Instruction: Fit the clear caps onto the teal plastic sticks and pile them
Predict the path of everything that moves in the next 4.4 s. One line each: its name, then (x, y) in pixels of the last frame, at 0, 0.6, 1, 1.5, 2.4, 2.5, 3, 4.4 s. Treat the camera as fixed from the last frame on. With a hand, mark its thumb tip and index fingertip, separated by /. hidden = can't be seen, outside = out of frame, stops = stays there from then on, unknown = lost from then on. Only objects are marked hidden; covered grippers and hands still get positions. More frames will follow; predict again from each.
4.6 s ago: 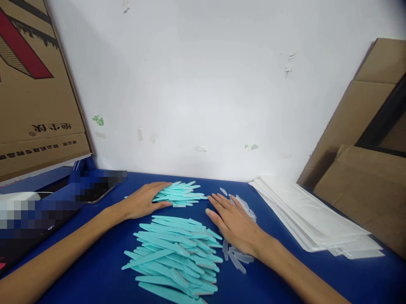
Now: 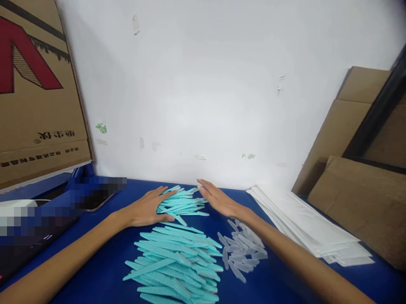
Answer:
small pile of teal plastic sticks: (180, 203) (176, 200) (169, 199) (177, 199) (166, 195) (165, 194) (161, 197) (165, 199)
teal plastic stick: (192, 214) (192, 214) (192, 214) (192, 214) (192, 214) (192, 214) (192, 214) (187, 205)
left hand: (174, 220)/(176, 190) (179, 210)/(177, 187) (172, 210)/(174, 187) (174, 208)/(176, 191) (166, 201)/(170, 187) (164, 200)/(168, 185) (134, 208)/(143, 194) (166, 216)/(167, 215)
right hand: (199, 192)/(196, 181) (188, 182)/(183, 188) (178, 190)/(175, 185) (200, 181)/(192, 178) (169, 202)/(173, 186) (167, 202)/(173, 185) (172, 198)/(178, 185) (211, 209)/(205, 210)

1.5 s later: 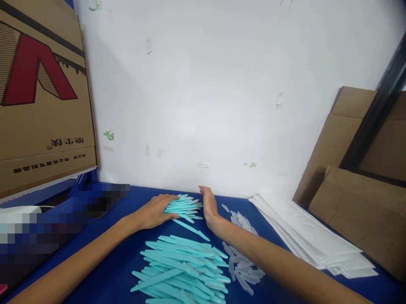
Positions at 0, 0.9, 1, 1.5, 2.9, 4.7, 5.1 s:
small pile of teal plastic sticks: (181, 207) (171, 202) (170, 202) (166, 205) (171, 207) stops
teal plastic stick: (192, 230) (192, 230) (192, 230) (192, 230) (194, 212) (195, 195) hidden
left hand: (179, 215)/(180, 198) (171, 208)/(174, 194) (169, 207)/(173, 192) (139, 215)/(147, 201) (172, 224)/(172, 223) (191, 200)/(187, 201) (171, 199)/(169, 195)
right hand: (204, 188)/(196, 186) (174, 209)/(177, 193) (172, 209)/(177, 193) (177, 205)/(182, 192) (216, 217)/(210, 218) (228, 203)/(224, 203) (229, 204)/(224, 203)

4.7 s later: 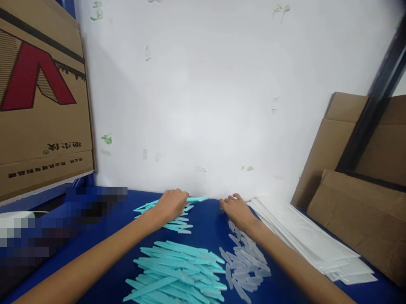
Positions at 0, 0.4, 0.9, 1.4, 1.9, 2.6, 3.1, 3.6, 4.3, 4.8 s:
teal plastic stick: hidden hidden (187, 221) (193, 227) (194, 227) (190, 216) (171, 204) hidden hidden hidden
clear plastic cap: (226, 200) (225, 207) (216, 222) (214, 228) (214, 227) (201, 215) hidden hidden hidden hidden
left hand: (188, 204)/(185, 205) (168, 203)/(167, 199) (178, 221)/(175, 230) (181, 228)/(181, 236) (182, 229)/(180, 239) (175, 218)/(179, 221) (162, 207)/(165, 209) (183, 235)/(185, 237) (184, 244)/(185, 250) (183, 244)/(183, 248)
right hand: (226, 206)/(222, 207) (226, 208)/(222, 207) (215, 222)/(213, 220) (212, 231)/(210, 227) (213, 231)/(212, 227) (213, 231)/(208, 219) (230, 213)/(223, 210) (234, 216)/(232, 215) (239, 219)/(232, 221) (236, 219)/(231, 221)

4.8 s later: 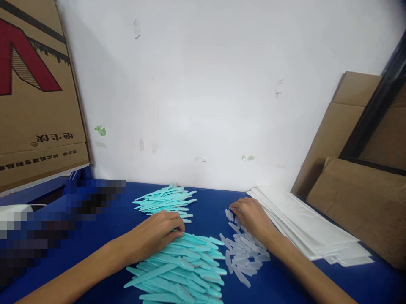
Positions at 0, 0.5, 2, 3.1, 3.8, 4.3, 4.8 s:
teal plastic stick: (187, 235) (187, 215) (194, 220) (195, 228) (174, 201) hidden hidden
clear plastic cap: (233, 209) (225, 200) (211, 222) (207, 227) (190, 201) hidden hidden
left hand: (182, 233)/(183, 237) (180, 214)/(184, 216) (183, 220)/(188, 220) (190, 227)/(195, 231) (167, 200)/(168, 202) (172, 210)/(174, 211) (184, 234)/(185, 238)
right hand: (236, 208)/(230, 210) (231, 204)/(222, 198) (214, 223)/(208, 220) (211, 231)/(205, 228) (231, 205)/(230, 207) (232, 211)/(232, 215) (235, 211)/(232, 215)

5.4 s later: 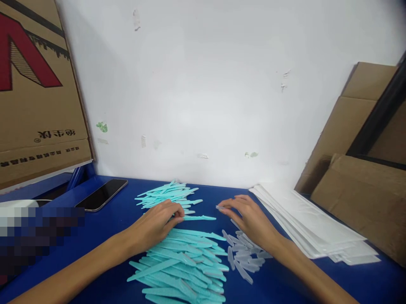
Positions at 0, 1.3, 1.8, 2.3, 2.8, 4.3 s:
teal plastic stick: (194, 218) (182, 198) hidden hidden hidden hidden
clear plastic cap: (221, 207) (197, 197) hidden hidden hidden hidden
teal plastic stick: hidden (186, 231) (186, 231) (189, 232) (197, 210) (197, 210)
clear plastic cap: hidden hidden (227, 211) (224, 204) (221, 202) (217, 209)
left hand: (182, 217)/(182, 222) (172, 198)/(173, 202) (173, 204)/(172, 208) (185, 228)/(182, 233) (178, 208)/(176, 213) (179, 210)/(185, 213)
right hand: (223, 210)/(219, 208) (228, 205)/(220, 203) (232, 211)/(229, 216) (230, 207)/(220, 198) (224, 201)/(227, 201) (219, 211)/(224, 216)

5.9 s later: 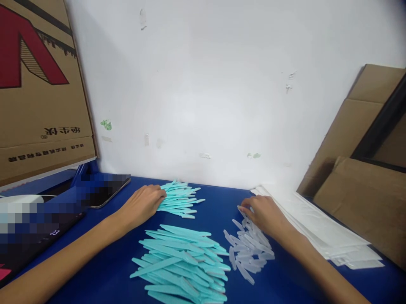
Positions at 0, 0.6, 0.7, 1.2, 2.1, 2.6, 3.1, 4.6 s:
teal plastic stick: (187, 231) (189, 232) (188, 231) (193, 223) (199, 219) (200, 224) (177, 190) hidden
clear plastic cap: (242, 210) (240, 208) (238, 208) (232, 203) (218, 220) (215, 225) (195, 188) hidden
clear plastic cap: hidden hidden hidden hidden hidden hidden (241, 208) (227, 205)
left hand: (164, 196)/(165, 201) (185, 229)/(186, 229) (185, 229)/(184, 231) (181, 217)/(179, 223) (186, 216)/(190, 218) (189, 219)/(195, 222) (169, 194)/(168, 198) (190, 228)/(184, 233)
right hand: (242, 205)/(242, 208) (242, 208)/(241, 211) (241, 208)/(240, 211) (233, 206)/(230, 206) (216, 223)/(214, 220) (215, 227)/(211, 225) (240, 199)/(236, 199) (231, 207)/(224, 206)

